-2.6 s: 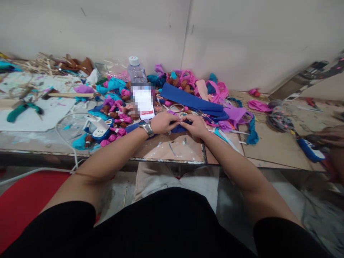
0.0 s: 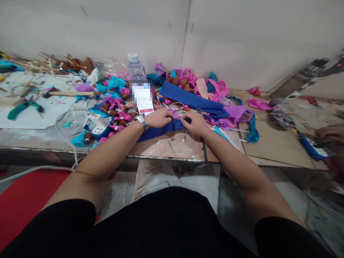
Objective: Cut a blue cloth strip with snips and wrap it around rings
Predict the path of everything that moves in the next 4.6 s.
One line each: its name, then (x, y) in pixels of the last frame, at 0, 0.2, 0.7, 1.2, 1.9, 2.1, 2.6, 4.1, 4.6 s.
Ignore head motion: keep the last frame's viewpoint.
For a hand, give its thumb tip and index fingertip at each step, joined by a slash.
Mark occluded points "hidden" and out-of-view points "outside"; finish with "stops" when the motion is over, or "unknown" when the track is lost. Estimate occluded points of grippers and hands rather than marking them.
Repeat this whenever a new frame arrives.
dark blue cloth strip: (162, 130) (162, 130) (162, 132) (162, 132) (161, 132) (161, 132) (161, 132) (162, 129) (168, 125)
left hand: (171, 120)/(173, 123) (171, 120)/(174, 122) (177, 123)/(174, 125) (179, 122)/(179, 124) (175, 122)/(174, 125) (176, 125)/(173, 127) (171, 125)/(172, 128) (170, 120)/(168, 123) (168, 116)/(167, 117)

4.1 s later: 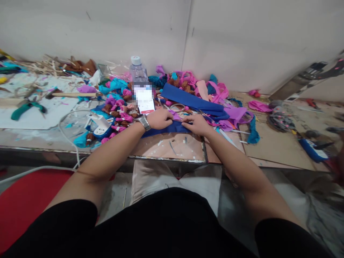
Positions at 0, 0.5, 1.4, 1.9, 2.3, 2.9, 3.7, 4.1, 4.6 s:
dark blue cloth strip: (163, 130) (169, 126) (163, 132) stops
left hand: (171, 121)/(168, 124) (169, 117)/(168, 119) (177, 125)/(170, 128) (176, 126)/(172, 128) (174, 125)/(172, 128) (178, 122)/(173, 126) (179, 122)/(174, 126) stops

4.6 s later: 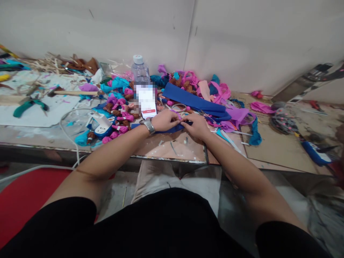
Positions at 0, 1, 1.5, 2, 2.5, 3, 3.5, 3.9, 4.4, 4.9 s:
dark blue cloth strip: (166, 132) (169, 128) (171, 128) (170, 127) (171, 128) (171, 126) (171, 129) (169, 131) (164, 132) (163, 132)

